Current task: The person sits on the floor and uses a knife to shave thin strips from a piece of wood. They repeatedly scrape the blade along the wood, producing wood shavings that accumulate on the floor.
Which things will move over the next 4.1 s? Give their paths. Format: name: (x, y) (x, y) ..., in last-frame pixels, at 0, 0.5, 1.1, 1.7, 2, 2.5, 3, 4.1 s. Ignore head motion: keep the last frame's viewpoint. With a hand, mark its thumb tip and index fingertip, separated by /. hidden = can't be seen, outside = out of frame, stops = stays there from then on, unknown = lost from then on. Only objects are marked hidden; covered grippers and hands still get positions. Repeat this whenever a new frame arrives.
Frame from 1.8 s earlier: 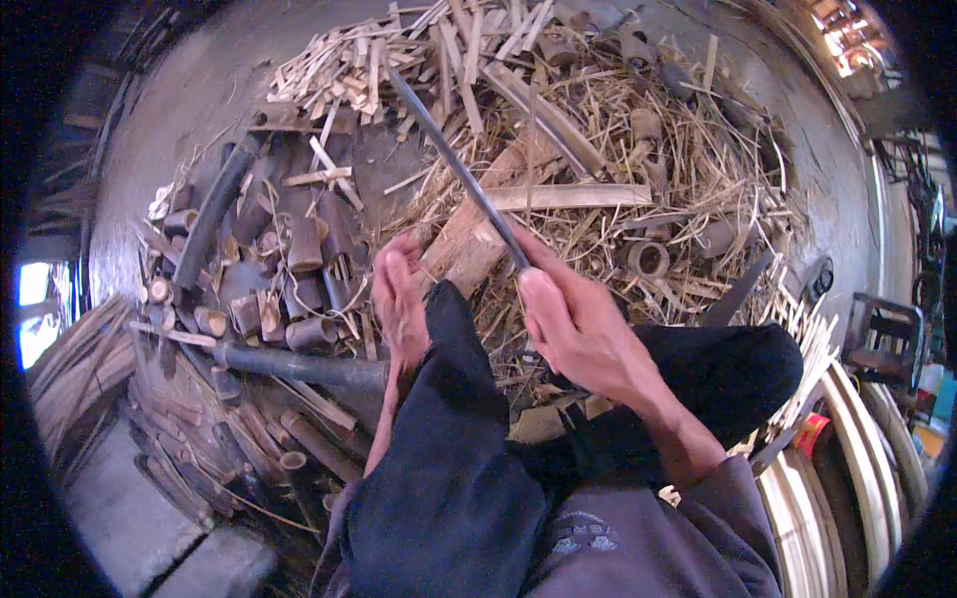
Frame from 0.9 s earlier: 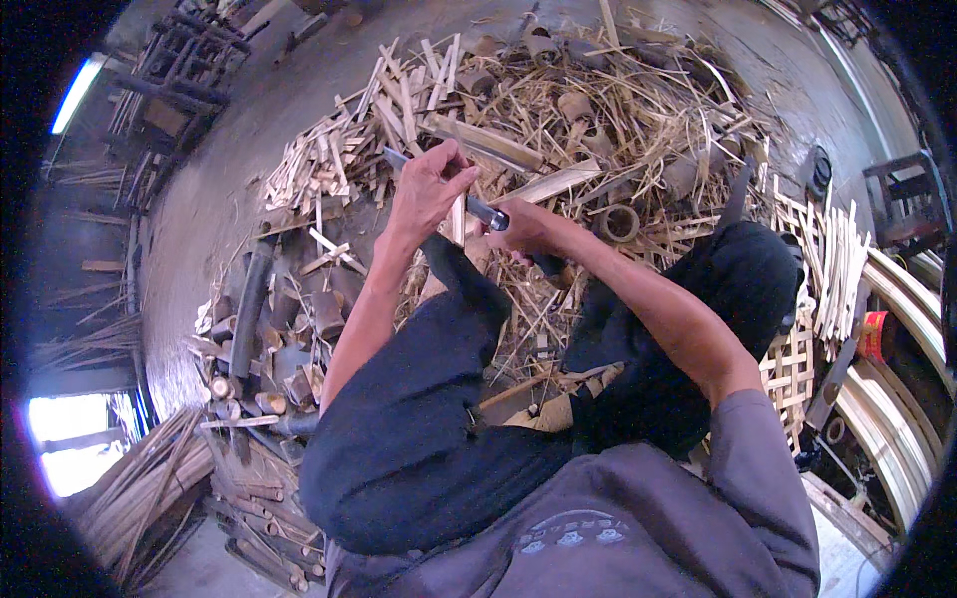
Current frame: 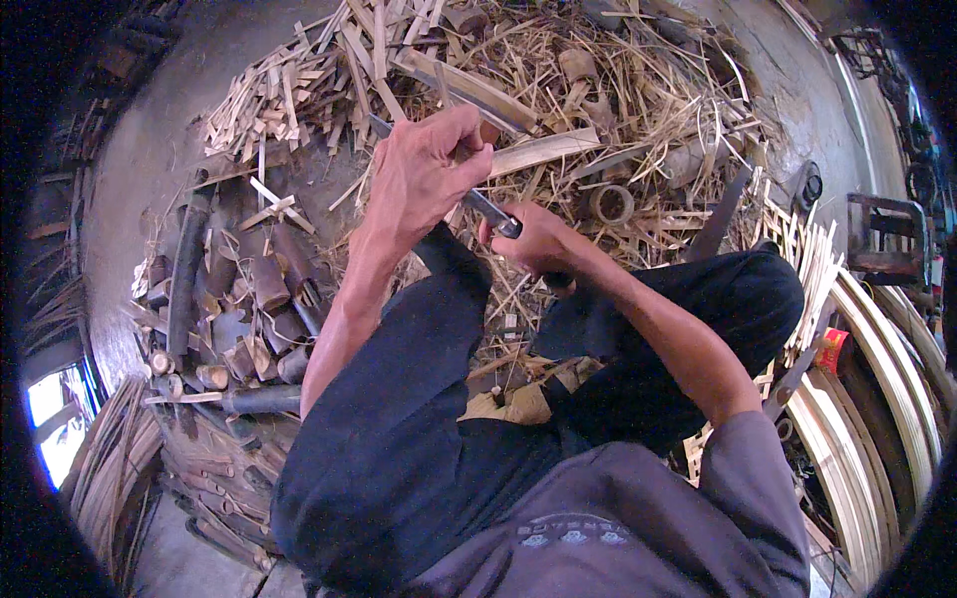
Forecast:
long steel knife: (470, 197) (454, 241) (430, 222) (437, 260) (439, 260) (458, 260) (373, 304) (453, 268)
thin tan bamboo strip: (455, 212) (455, 208) (408, 188) (376, 244) (357, 201) (273, 194) (337, 304) (337, 284)
pale flat bamboo strip: hidden hidden hidden hidden (349, 243) (351, 211) stops
left hand: (489, 151)/(463, 153) (447, 206)/(427, 203) (425, 86)/(421, 120) (321, 189)/(328, 224) (353, 173)/(353, 156) (239, 182)/(239, 172) (301, 310)/(313, 302) (372, 260)/(371, 249)
right hand: (496, 241)/(490, 238) (492, 279)/(491, 275) (469, 270)/(471, 270) (471, 299)/(484, 297) (469, 287)/(479, 282) (492, 292)/(502, 291) (421, 335)/(431, 328) (480, 304)/(492, 303)

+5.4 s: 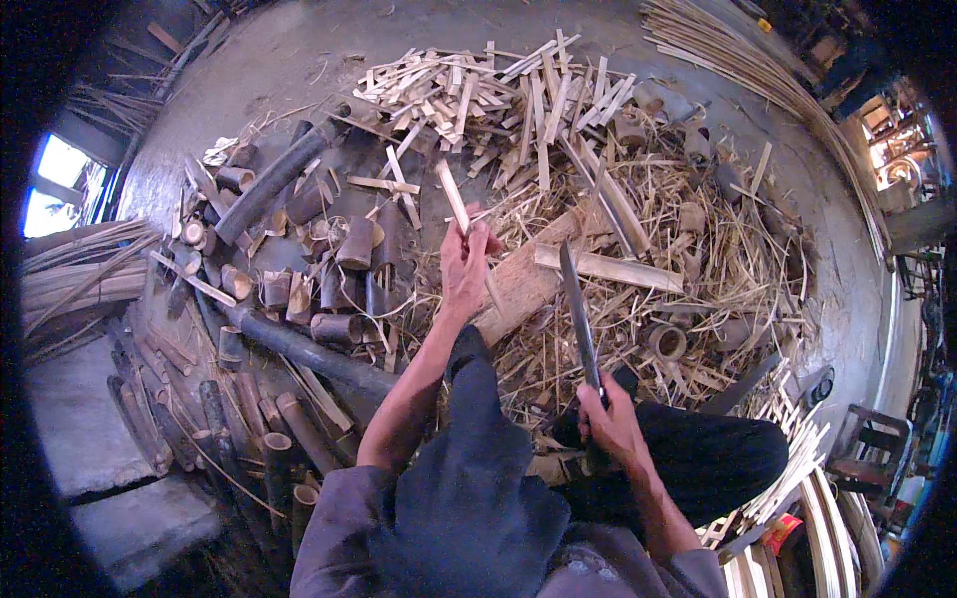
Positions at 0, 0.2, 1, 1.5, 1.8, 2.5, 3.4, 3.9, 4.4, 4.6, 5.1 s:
long steel knife: (580, 329) (586, 297) (597, 255) (582, 264) (578, 265) (563, 247) (576, 228) (562, 225) (572, 203) (574, 205) (576, 245)
pale flat bamboo strip: (467, 232) (481, 244) (537, 270) (558, 302) (562, 303) (567, 303) (578, 286) (560, 280) (586, 275) stops
left hand: (480, 221)/(480, 208) (480, 216)/(492, 201) (522, 265)/(550, 265) (547, 290)/(557, 302) (554, 291)/(563, 305) (555, 294)/(566, 302) (566, 289)/(576, 293) (500, 245)/(514, 250) (595, 212)/(559, 209) (595, 211)/(566, 208) (590, 217)/(530, 175)
right hand: (582, 390)/(582, 377) (590, 369)/(589, 337) (612, 338)/(601, 303) (612, 327)/(582, 369) (609, 330)/(581, 373) (589, 347)/(582, 306) (596, 339)/(590, 298) (579, 298)/(574, 279) (567, 279)/(583, 233) stops

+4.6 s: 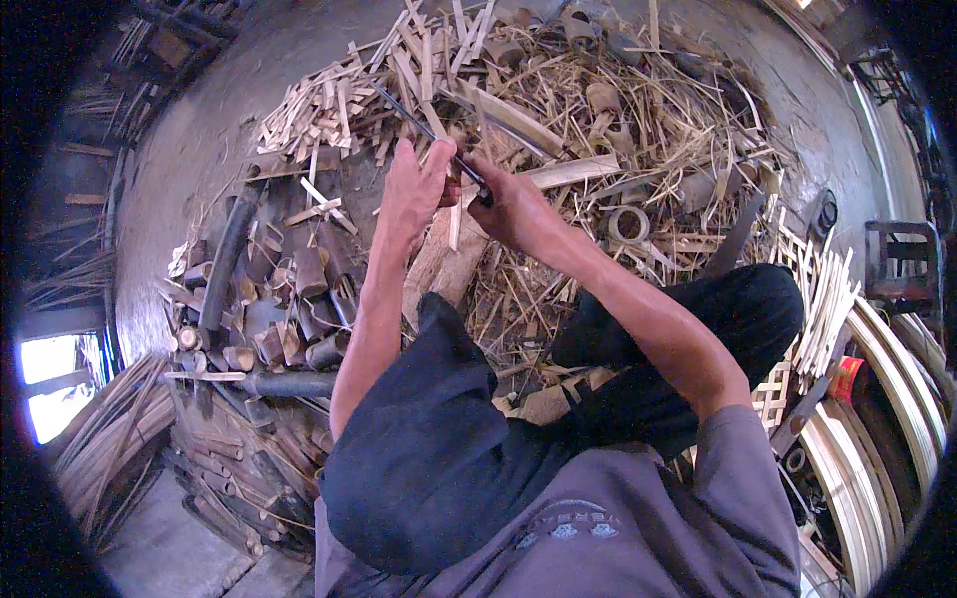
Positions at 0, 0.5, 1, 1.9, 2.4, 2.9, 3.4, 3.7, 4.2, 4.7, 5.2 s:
long steel knife: (440, 144) (468, 176) (462, 176) (474, 202) (469, 222) (465, 239) (472, 211) (453, 222) (425, 276) (465, 255) (422, 280)
pale flat bamboo strip: (456, 197) (460, 195) (464, 203) (464, 162) (455, 178) (444, 188) (365, 214) (357, 267) (360, 276) (350, 251) (359, 276)
left hand: (449, 138)/(436, 150) (450, 146)/(395, 139) (440, 153)/(396, 140) (494, 141)/(484, 138) (488, 144)/(476, 142) (474, 145)/(461, 155) (340, 187)/(343, 169) (327, 265)/(343, 263) (339, 277)/(349, 273) (308, 253)/(317, 242) (331, 275)/(357, 281)
right hand: (477, 205)/(470, 159) (479, 209)/(472, 163) (493, 225)/(501, 217) (479, 223)/(486, 218) (476, 242)/(480, 237) (485, 261)/(492, 256) (499, 256)/(500, 228) (484, 283)/(488, 254) (461, 309)/(477, 306) (487, 288)/(499, 300) (443, 299)/(458, 299)

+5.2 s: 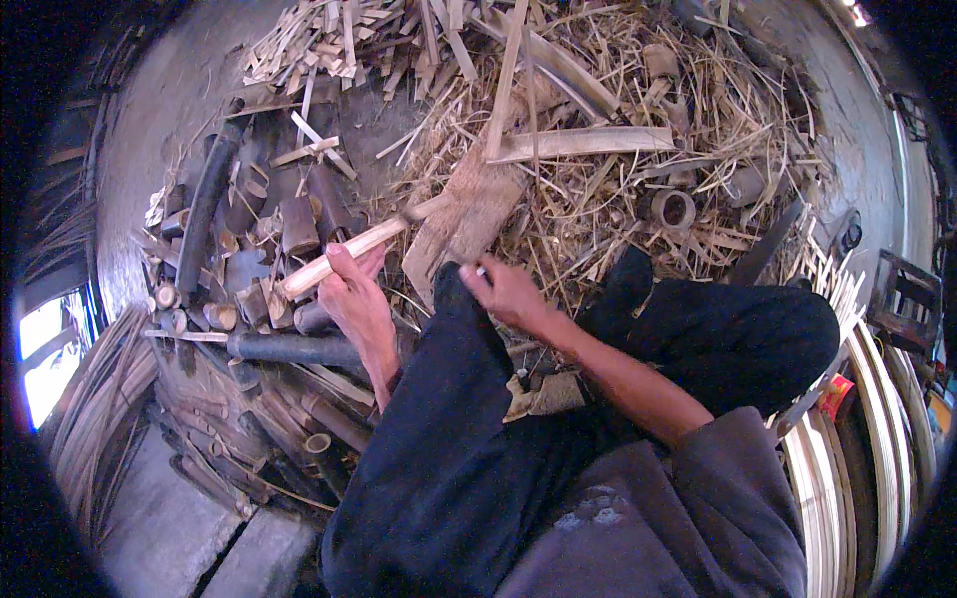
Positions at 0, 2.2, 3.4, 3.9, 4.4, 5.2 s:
long steel knife: (437, 247) (489, 233) (465, 227) (495, 220) (462, 260) (462, 260)
pale flat bamboo strip: (363, 244) (435, 299) (411, 241) (372, 264) (403, 285) (442, 199)
left hand: (328, 246)/(359, 247) (393, 287)/(417, 288) (319, 276)/(359, 264) (269, 306)/(296, 269) (256, 250)/(306, 248) (341, 211)/(378, 193)
right hand: (463, 273)/(477, 270) (521, 262)/(539, 263) (519, 253)/(533, 258) (534, 241)/(547, 215) (498, 307)/(514, 325) (502, 257)/(505, 276)

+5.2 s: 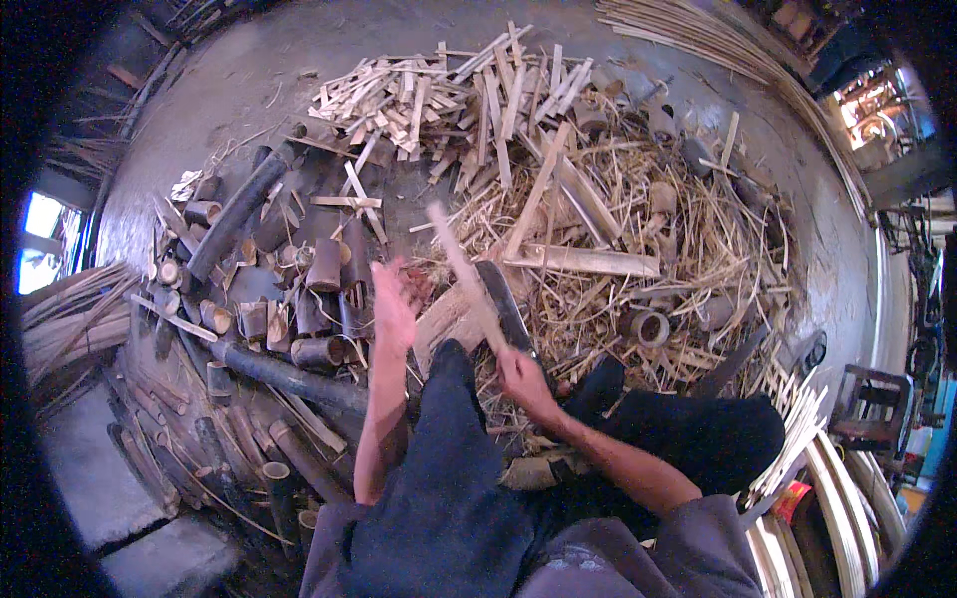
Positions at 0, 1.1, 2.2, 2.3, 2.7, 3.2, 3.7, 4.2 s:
long steel knife: (508, 314) (508, 314) (508, 314) (493, 324) (528, 340) (723, 363) (725, 532) (687, 587)
pale flat bamboo strip: (468, 281) (433, 287) hidden hidden hidden hidden hidden hidden
split pale bamboo slat: (537, 191) (432, 278) (518, 120) stops
wide bamboo piece with dark bark: (583, 260) (583, 260) (583, 260) (589, 262) (575, 260) (587, 275) (484, 256) (513, 287)
left hand: (383, 263)/(415, 259) (365, 211)/(400, 223) (526, 269)/(525, 245) (531, 264)/(537, 240) (544, 256)/(538, 247) (511, 318)/(509, 313) (496, 232)/(490, 219) (512, 281)/(510, 261)
right hand: (505, 342)/(502, 361) (489, 345)/(489, 362) (550, 318)/(558, 298) (532, 367)/(541, 332) (557, 359)/(559, 330) (637, 324)/(639, 320) (608, 356)/(619, 321) (584, 361)/(574, 317)

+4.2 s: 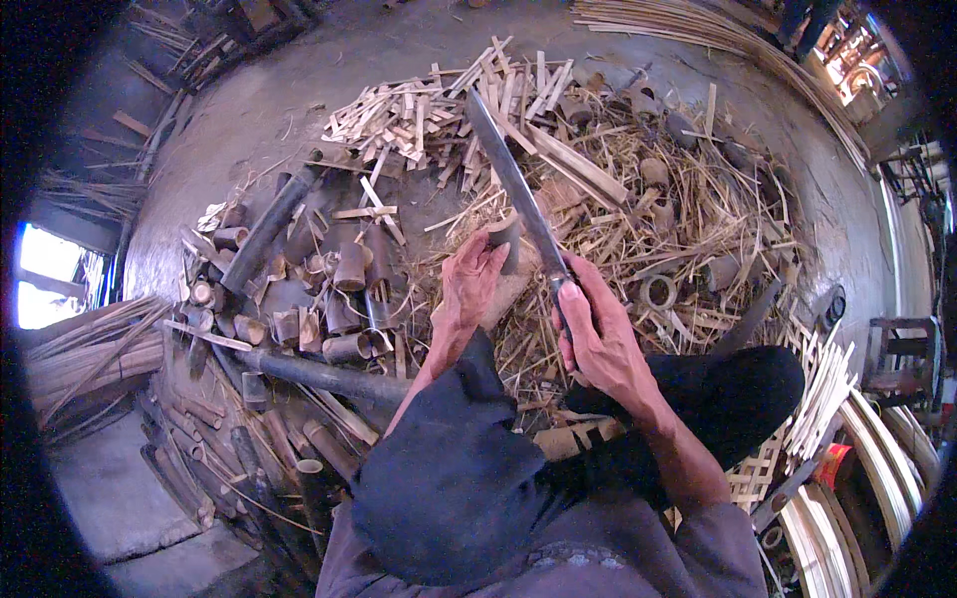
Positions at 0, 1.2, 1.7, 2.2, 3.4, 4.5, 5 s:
long steel knife: (523, 202) (554, 175) (662, 216) (692, 215) (513, 251) (450, 241) (459, 267)
wide bamboo piece with dark bark: (505, 250) (533, 236) (547, 240) (465, 236) (486, 254) (446, 258) (474, 256)
left hand: (507, 250)/(503, 233) (503, 238)/(502, 222) (534, 263)/(528, 253) (447, 237)/(450, 235) (455, 286)/(472, 294) (449, 266)/(467, 267) (469, 307)/(471, 283)
right hand: (568, 291)/(557, 259) (549, 281)/(548, 245) (584, 266)/(596, 247) (592, 278)/(607, 257) (541, 268)/(554, 258) (530, 266)/(537, 251) (529, 273)/(539, 260)

